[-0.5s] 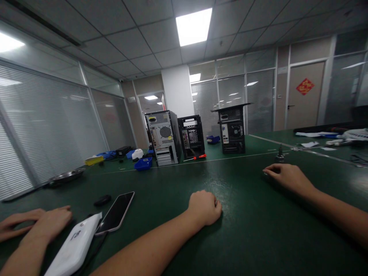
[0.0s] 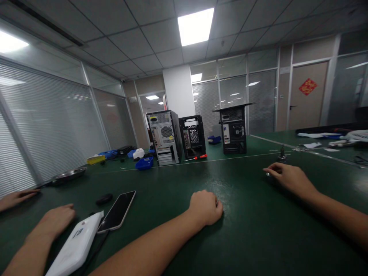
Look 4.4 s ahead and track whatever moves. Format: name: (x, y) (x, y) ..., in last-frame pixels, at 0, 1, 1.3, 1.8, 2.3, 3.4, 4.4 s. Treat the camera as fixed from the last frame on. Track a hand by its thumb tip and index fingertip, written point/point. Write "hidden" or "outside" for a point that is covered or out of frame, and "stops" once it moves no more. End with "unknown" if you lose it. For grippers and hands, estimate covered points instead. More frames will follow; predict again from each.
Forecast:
small round metal gear part: (268, 175) (268, 175) (269, 174) (254, 180) (235, 188) hidden (276, 180)
left hand: (220, 202)/(214, 208) (221, 203)/(214, 208) (221, 202)/(214, 209) (230, 201)/(222, 199) (226, 200)/(223, 196) (230, 208)/(229, 207) (230, 208)/(228, 207)
right hand: (267, 170)/(269, 171) (271, 171)/(272, 168) (266, 176)/(263, 165) (238, 204)/(224, 198) (239, 197)/(227, 182) (260, 173)/(261, 177) (278, 164)/(273, 160)

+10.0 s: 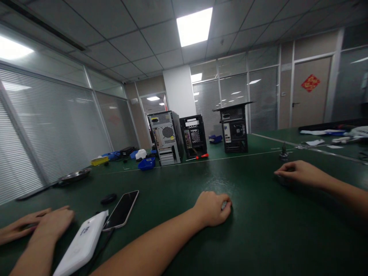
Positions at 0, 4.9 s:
left hand: (230, 206)/(229, 204) (85, 181)/(80, 201)

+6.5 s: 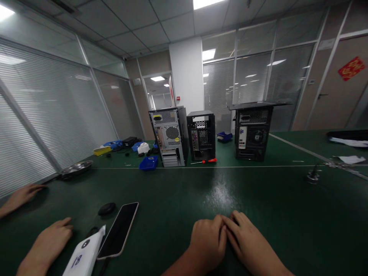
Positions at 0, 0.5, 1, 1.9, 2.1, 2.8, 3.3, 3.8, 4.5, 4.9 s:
small round metal gear part: (267, 218) (231, 225) (242, 222) hidden hidden (301, 215) stops
small gray metal housing: hidden hidden (213, 221) (218, 231) (219, 232) (220, 234) stops
left hand: (225, 228)/(224, 226) (216, 219)/(216, 224) (218, 222)/(219, 218) (222, 230)/(221, 230) (223, 231)/(221, 229) (225, 232)/(223, 229) (226, 234)/(223, 230) stops
right hand: (228, 230)/(219, 218) (230, 228)/(226, 218) (238, 223)/(233, 212) (281, 207)/(278, 209) (289, 208)/(285, 211) (322, 204)/(317, 197) (299, 209)/(293, 201) (300, 209)/(296, 202) (301, 208)/(297, 201) (300, 210)/(299, 205)

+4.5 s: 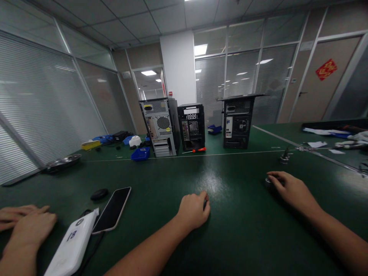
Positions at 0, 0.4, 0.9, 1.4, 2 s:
right hand: (270, 178)/(269, 175) (269, 180)/(270, 178) (271, 179)/(270, 178) (270, 180)/(273, 180) (265, 187)/(259, 172)

